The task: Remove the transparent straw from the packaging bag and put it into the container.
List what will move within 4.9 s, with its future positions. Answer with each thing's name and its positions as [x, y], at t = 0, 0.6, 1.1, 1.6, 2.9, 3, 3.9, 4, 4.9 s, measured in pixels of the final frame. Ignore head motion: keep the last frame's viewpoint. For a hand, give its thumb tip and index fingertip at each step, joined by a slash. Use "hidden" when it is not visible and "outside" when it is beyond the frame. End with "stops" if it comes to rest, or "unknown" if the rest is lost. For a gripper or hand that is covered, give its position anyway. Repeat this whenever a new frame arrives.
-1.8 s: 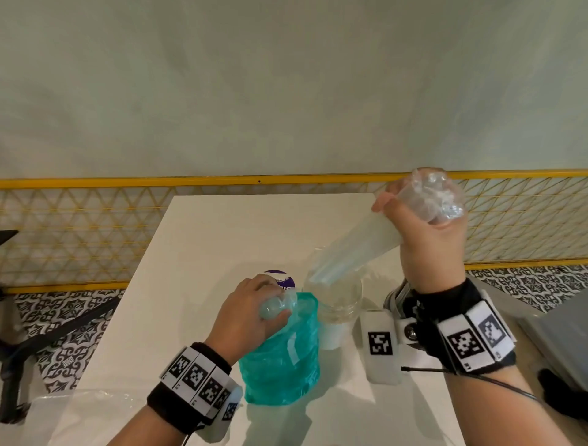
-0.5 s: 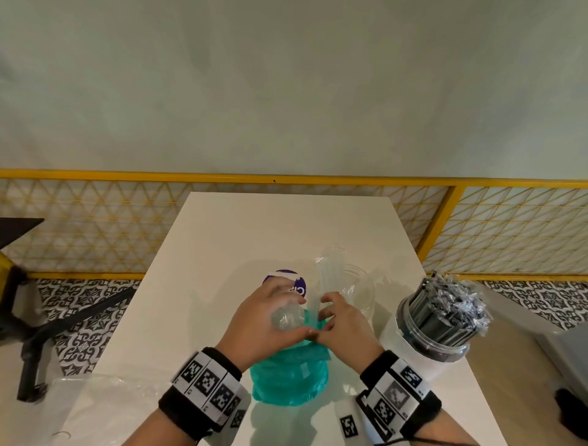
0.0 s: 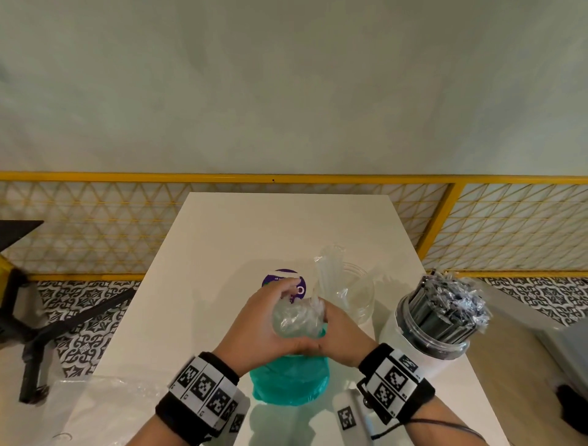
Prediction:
teal plastic packaging bag: [289, 368] [291, 361] [291, 352] [288, 353] [295, 354] [295, 354] [289, 367] [289, 367] [294, 352]
bundle of transparent straws: [306, 317] [325, 306] [370, 255] [399, 242] [339, 268] [339, 268] [339, 268] [339, 268] hidden
bundle of transparent straws: hidden hidden hidden hidden hidden hidden [303, 316] [307, 311] [355, 257]
bundle of transparent straws: [288, 318] [277, 314] [277, 306] [269, 306] [283, 314] [283, 314] [276, 318] [276, 316] [273, 312]
left hand: [320, 352]/[307, 283] [298, 317]/[297, 309] [293, 311]/[290, 302] [284, 309]/[280, 302] [300, 317]/[298, 308] [301, 317]/[299, 309] [302, 336]/[296, 301] [300, 327]/[296, 306] [292, 317]/[289, 307]
right hand: [290, 348]/[292, 303] [304, 320]/[305, 302] [372, 229]/[378, 219] [405, 214]/[407, 209] [322, 276]/[369, 226] [326, 273]/[345, 236] [293, 342]/[284, 317] [296, 336]/[290, 314] [339, 257]/[345, 244]

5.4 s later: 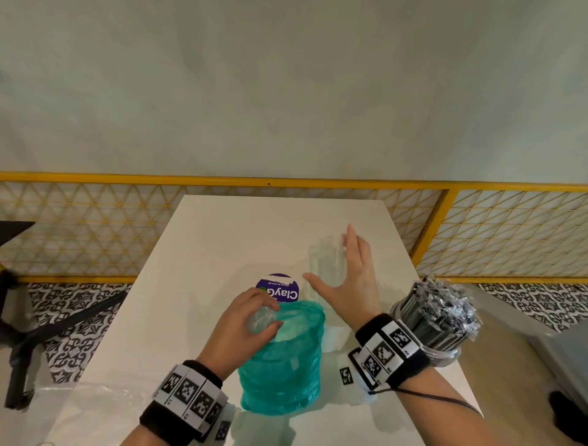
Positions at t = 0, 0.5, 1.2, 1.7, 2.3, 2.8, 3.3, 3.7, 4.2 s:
teal plastic packaging bag: [283, 360] [282, 361] [284, 363] [280, 382] [281, 379] [286, 367] [286, 353] [298, 354] [297, 354]
bundle of transparent straws: hidden hidden hidden [281, 320] [285, 320] [309, 310] [370, 233] [368, 233] [375, 234]
bundle of transparent straws: [262, 319] [261, 319] [265, 323] [264, 320] [264, 321] [258, 317] [275, 300] [311, 309] [309, 310]
left hand: [283, 325]/[279, 313] [281, 326]/[277, 314] [290, 331]/[284, 310] [294, 355]/[270, 282] [288, 332]/[279, 310] [278, 320]/[275, 314] [290, 305]/[290, 287] [316, 316]/[327, 295] [317, 317]/[321, 290]
right hand: [304, 272]/[347, 225] [314, 257]/[319, 234] [308, 268]/[318, 238] [263, 360]/[260, 321] [268, 354]/[266, 329] [286, 327]/[292, 310] [357, 211]/[359, 205] [357, 216]/[355, 208] [364, 218]/[370, 204]

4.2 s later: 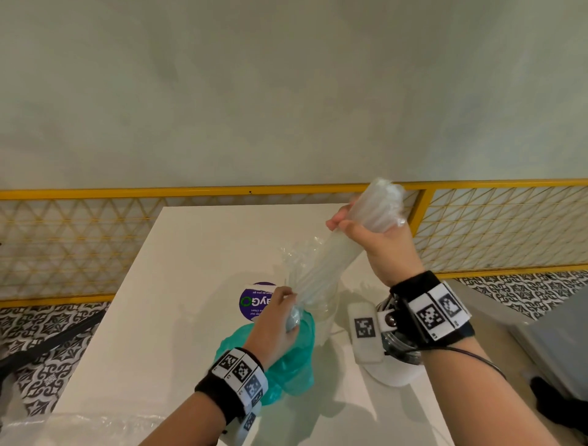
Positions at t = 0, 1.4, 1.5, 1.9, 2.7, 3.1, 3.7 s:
teal plastic packaging bag: [282, 363] [279, 361] [279, 361] [265, 354] [247, 363] [238, 371] [232, 399]
bundle of transparent straws: [347, 241] [285, 273] [285, 273] [285, 273] hidden hidden hidden
bundle of transparent straws: [293, 318] [285, 313] [284, 311] [247, 294] [154, 245] [166, 245] [315, 257]
left hand: [301, 325]/[304, 297] [290, 320]/[301, 301] [288, 320]/[300, 300] [260, 295]/[265, 289] [137, 199]/[125, 193] [151, 200]/[137, 192] [328, 258]/[309, 214]
right hand: [340, 224]/[344, 211] [296, 264]/[292, 247] [289, 268]/[294, 244] [331, 324]/[311, 307] [262, 352]/[265, 340] [249, 382]/[271, 354] [296, 289]/[301, 270]

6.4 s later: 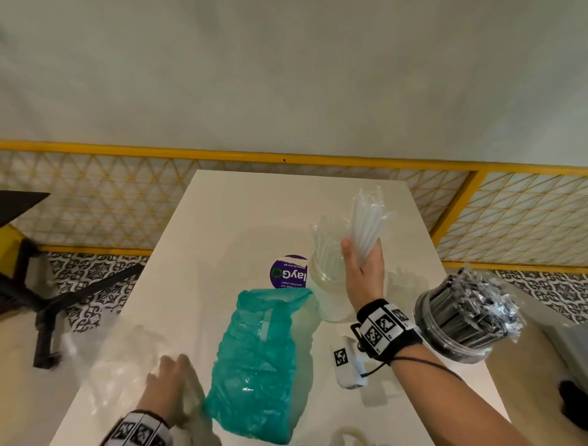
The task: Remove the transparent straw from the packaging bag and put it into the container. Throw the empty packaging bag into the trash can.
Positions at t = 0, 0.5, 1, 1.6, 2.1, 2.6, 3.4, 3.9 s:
teal plastic packaging bag: [257, 361] [257, 361] [257, 361] [257, 361] [257, 361] [257, 361] outside outside
clear plastic packaging bag: [124, 368] [196, 326] [200, 327] [200, 327] [200, 327] [200, 327] [449, 424] outside
left hand: [198, 426]/[187, 364] [213, 359]/[229, 328] [326, 276]/[303, 213] [357, 288]/[339, 231] [359, 294]/[345, 256] [199, 270]/[173, 267] unknown
right hand: [345, 238]/[352, 238] [343, 242]/[364, 232] [356, 178]/[379, 144] [318, 246]/[340, 201] [326, 246]/[342, 226] [271, 333]/[297, 325] unknown

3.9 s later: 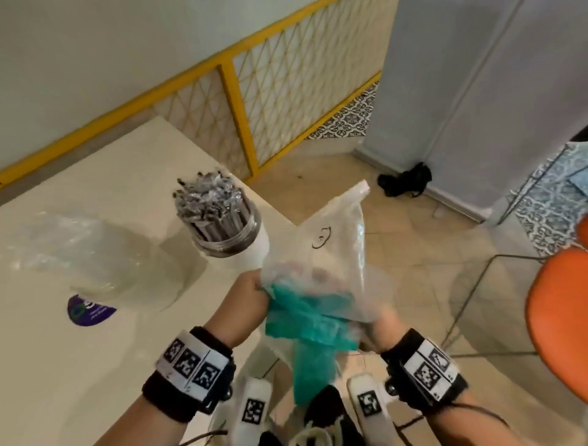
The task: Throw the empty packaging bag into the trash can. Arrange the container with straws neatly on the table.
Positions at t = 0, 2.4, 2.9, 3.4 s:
teal plastic packaging bag: [311, 333] [342, 311] hidden hidden
clear jar for transparent straws: [124, 271] [124, 271] [124, 271] [108, 248]
jar of dark wrapped straws: [226, 228] [226, 228] [199, 233] [167, 199]

